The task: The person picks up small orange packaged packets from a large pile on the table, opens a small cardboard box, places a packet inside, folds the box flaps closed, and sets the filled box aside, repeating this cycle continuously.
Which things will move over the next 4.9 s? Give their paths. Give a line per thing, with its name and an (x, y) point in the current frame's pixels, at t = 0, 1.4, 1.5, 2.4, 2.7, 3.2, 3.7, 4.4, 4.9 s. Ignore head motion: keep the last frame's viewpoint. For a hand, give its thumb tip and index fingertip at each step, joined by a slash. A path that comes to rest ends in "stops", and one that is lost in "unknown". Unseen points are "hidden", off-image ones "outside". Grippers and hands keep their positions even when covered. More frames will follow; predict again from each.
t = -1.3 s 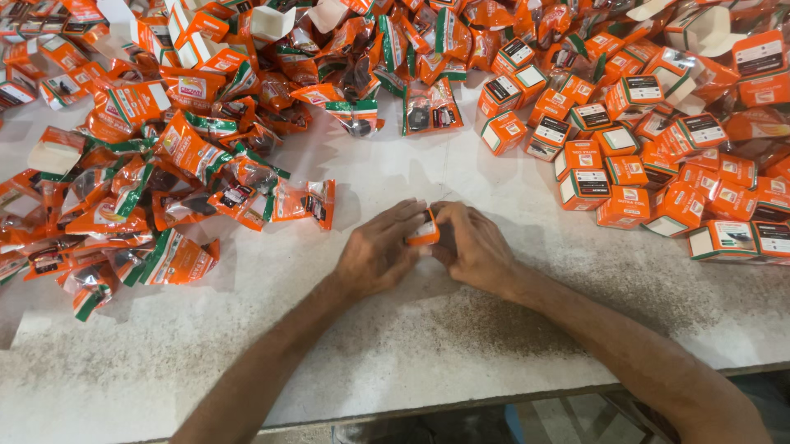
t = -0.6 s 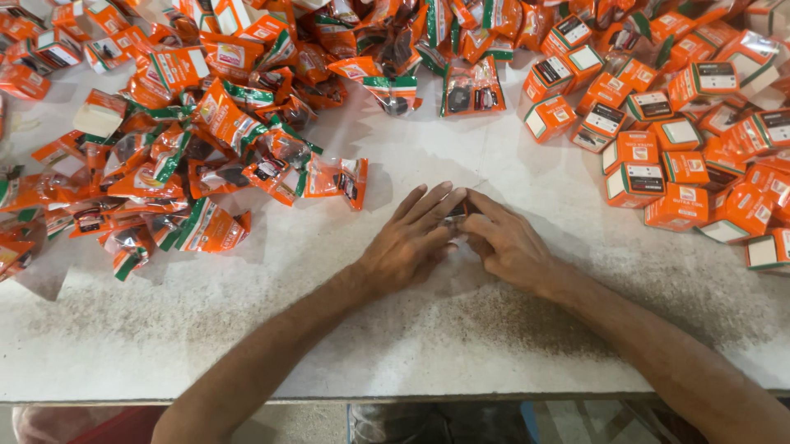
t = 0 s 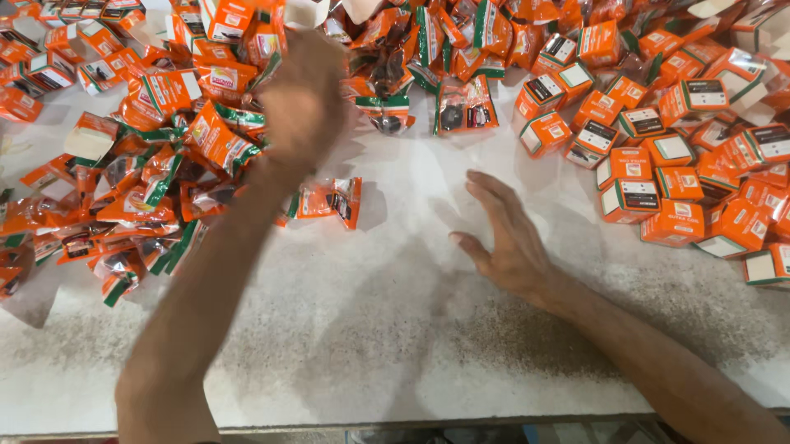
small orange cardboard box: (269, 39) (446, 220) (448, 222) (446, 231) (444, 229) (449, 219) (630, 61) stops
small orange cardboard box: hidden (326, 71) (326, 71) (326, 71) (326, 71) (326, 71) (326, 63) (471, 212) (451, 216)
orange and green plastic packet: (328, 200) (455, 230) (458, 230) hidden hidden hidden hidden hidden hidden
orange and green plastic packet: (465, 106) (465, 106) (465, 106) (465, 106) (465, 106) (465, 106) (465, 106) (469, 121) (446, 223)
left hand: (330, 87)/(340, 64) (445, 237)/(443, 224) (448, 227)/(440, 212) (440, 227)/(445, 207) (440, 241)/(442, 221) (427, 249)/(447, 224) (345, 87)/(334, 34) (470, 128)/(482, 104) (427, 242)/(440, 213)
right hand: (452, 241)/(473, 184) (444, 257)/(454, 209) (445, 255)/(454, 210) (447, 251)/(461, 224) (448, 249)/(463, 215) (462, 238)/(457, 221) (471, 219)/(486, 177) (469, 234)/(478, 193) (442, 250)/(444, 208)

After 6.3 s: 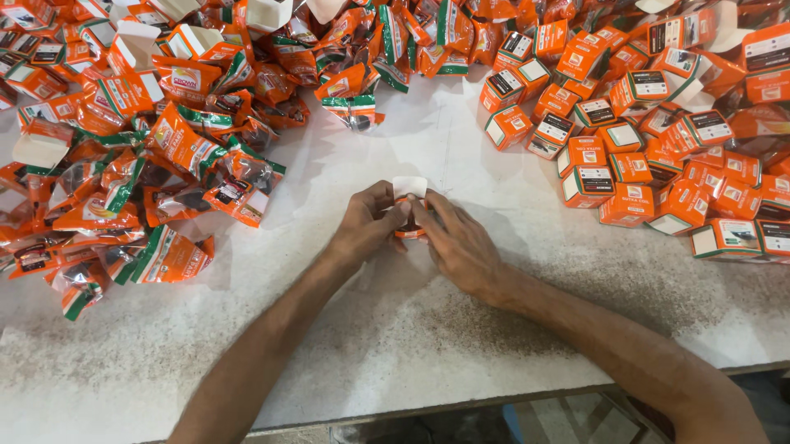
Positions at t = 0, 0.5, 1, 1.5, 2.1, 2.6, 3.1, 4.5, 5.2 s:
small orange cardboard box: (410, 217) (417, 221) (414, 226) (417, 231) (475, 168) (601, 85) stops
small orange cardboard box: hidden (435, 153) (435, 153) (435, 153) (435, 153) (417, 186) (426, 216) (421, 215) (417, 220)
orange and green plastic packet: (353, 112) (353, 112) (353, 112) (353, 112) (353, 112) (360, 119) (376, 214) (423, 212) (418, 219)
orange and green plastic packet: (342, 84) (342, 84) (342, 84) (342, 84) (342, 84) (321, 88) (332, 116) stops
left hand: (405, 204)/(410, 206) (410, 239)/(411, 214) (403, 248)/(411, 230) (395, 251)/(408, 228) (406, 258)/(420, 224) (372, 130)/(359, 98) (379, 228)/(379, 193) (416, 217)/(414, 193) (419, 209)/(415, 206)
right hand: (432, 238)/(418, 196) (427, 238)/(434, 211) (423, 248)/(417, 218) (410, 256)/(418, 215) (461, 184)/(477, 152) (427, 215)/(440, 177) (419, 242)/(434, 194) (419, 246)/(432, 197) (427, 243)/(427, 214)

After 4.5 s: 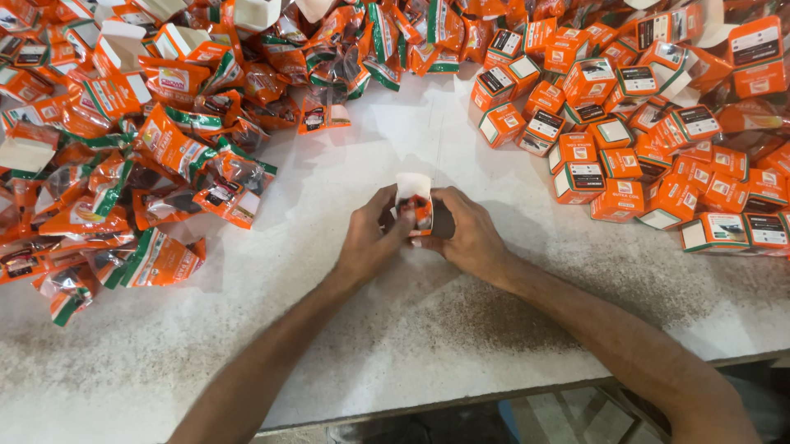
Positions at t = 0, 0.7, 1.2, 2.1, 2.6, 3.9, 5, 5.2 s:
small orange cardboard box: (415, 213) (411, 218) (414, 218) (508, 116) stops
small orange cardboard box: (183, 43) (183, 43) (183, 43) (365, 136) (446, 177) (421, 218) (415, 214) (418, 223)
orange and green plastic packet: (323, 116) (323, 116) (323, 116) (323, 116) (323, 116) (424, 219) (414, 214) hidden
left hand: (410, 215)/(407, 192) (412, 207)/(409, 205) (414, 228)/(412, 211) (198, 74)/(195, 31) (437, 183)/(437, 169) (414, 224)/(409, 208) (411, 211)/(415, 192) (418, 236)/(421, 204)
right hand: (413, 244)/(425, 196) (421, 242)/(421, 213) (420, 239)/(424, 203) (435, 205)/(457, 161) (438, 207)/(460, 155) (415, 253)/(421, 203) (432, 237)/(427, 207) (429, 239)/(429, 215)

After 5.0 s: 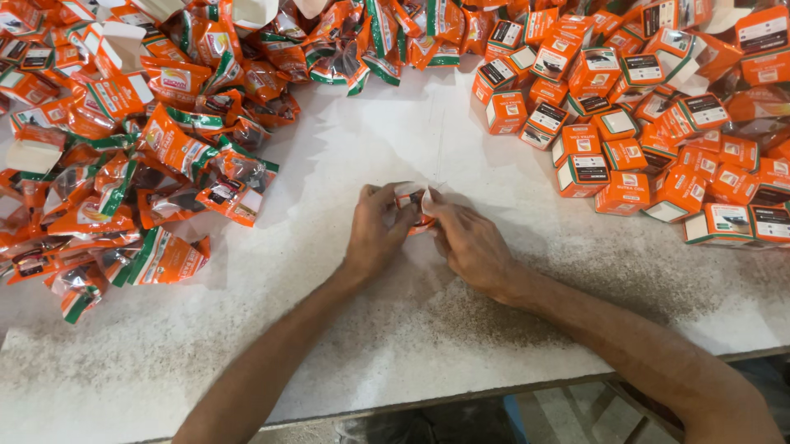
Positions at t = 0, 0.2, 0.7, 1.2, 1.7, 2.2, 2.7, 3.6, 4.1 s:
small orange cardboard box: (417, 210) (421, 218) (424, 214) (435, 189) (566, 85) stops
small orange cardboard box: hidden hidden hidden (479, 50) (473, 59) (444, 165) (425, 198) (416, 203) (416, 205)
orange and green plastic packet: hidden hidden hidden hidden hidden hidden (364, 185) (413, 201) (417, 203)
left hand: (413, 206)/(418, 187) (421, 232)/(424, 199) (415, 228)/(417, 219) (405, 220)/(412, 198) (472, 86)/(469, 44) (355, 88)/(356, 28) (372, 194)/(361, 171) (420, 200)/(405, 201) (395, 182)/(406, 193)
right hand: (435, 233)/(429, 202) (432, 235)/(432, 210) (425, 237)/(427, 188) (438, 202)/(445, 149) (479, 169)/(499, 126) (440, 194)/(465, 134) (422, 229)/(425, 186) (418, 236)/(422, 186) (425, 232)/(423, 198)

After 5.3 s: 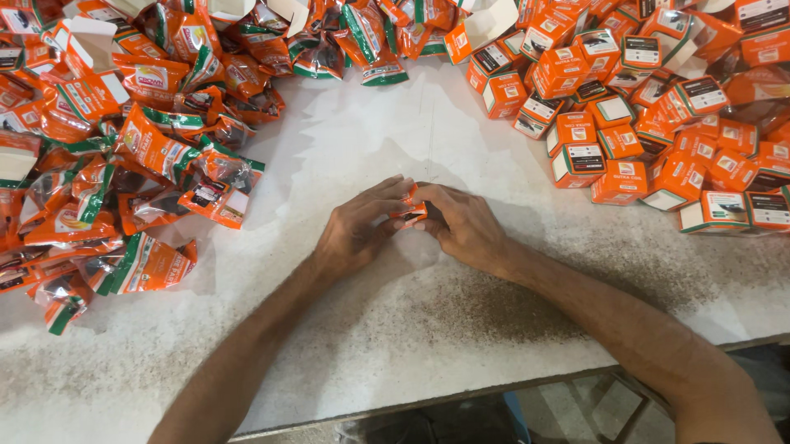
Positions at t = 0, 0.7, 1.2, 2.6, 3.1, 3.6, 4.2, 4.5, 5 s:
small orange cardboard box: (413, 207) (419, 211) (412, 210) (414, 210) (405, 202) (405, 204) (616, 76) (636, 88) (636, 88)
small orange cardboard box: (474, 32) (474, 32) (474, 32) (474, 32) (474, 32) (474, 32) (474, 32) (475, 30) (438, 163)
orange and green plastic packet: (384, 70) (384, 70) (384, 70) (384, 70) (384, 70) (384, 70) (384, 70) (384, 70) (395, 92)
left hand: (402, 224)/(406, 204) (400, 221)/(410, 204) (401, 214)/(400, 202) (397, 233)/(413, 218) (394, 223)/(394, 208) (393, 233)/(402, 215) (438, 96)/(435, 38) (458, 86)/(450, 49) (394, 103)/(386, 75)
right hand: (416, 224)/(416, 196) (415, 226)/(415, 201) (409, 227)/(407, 203) (422, 230)/(422, 220) (415, 229)/(419, 207) (416, 228)/(414, 207) (467, 165)/(481, 130) (477, 155)/(502, 111) (440, 190)/(447, 149)

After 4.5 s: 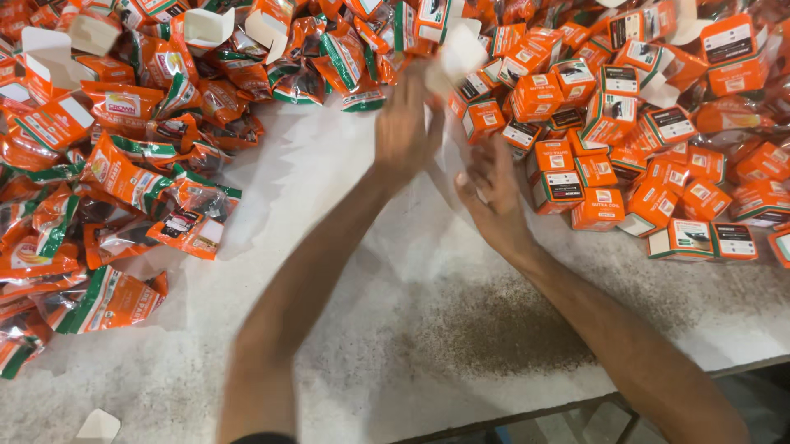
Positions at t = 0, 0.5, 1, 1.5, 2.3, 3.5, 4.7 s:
small orange cardboard box: (452, 62) (419, 193) (395, 224) (392, 223) (394, 221) (407, 224) (498, 100)
small orange cardboard box: hidden hidden hidden hidden hidden (363, 146) (415, 158)
orange and green plastic packet: (363, 96) (377, 115) (326, 209) (399, 223) (395, 219) hidden hidden
left hand: (440, 110)/(431, 74) (377, 124)/(369, 98) (344, 218)/(335, 206) (391, 246)/(401, 228) (398, 213)/(397, 203) (401, 243)/(400, 219) (413, 186)/(393, 145)
right hand: (459, 178)/(483, 135) (423, 213)/(430, 172) (399, 246)/(402, 204) (403, 257)/(398, 212) (403, 240)/(410, 188) (409, 243)/(421, 208) (414, 229)/(438, 161)

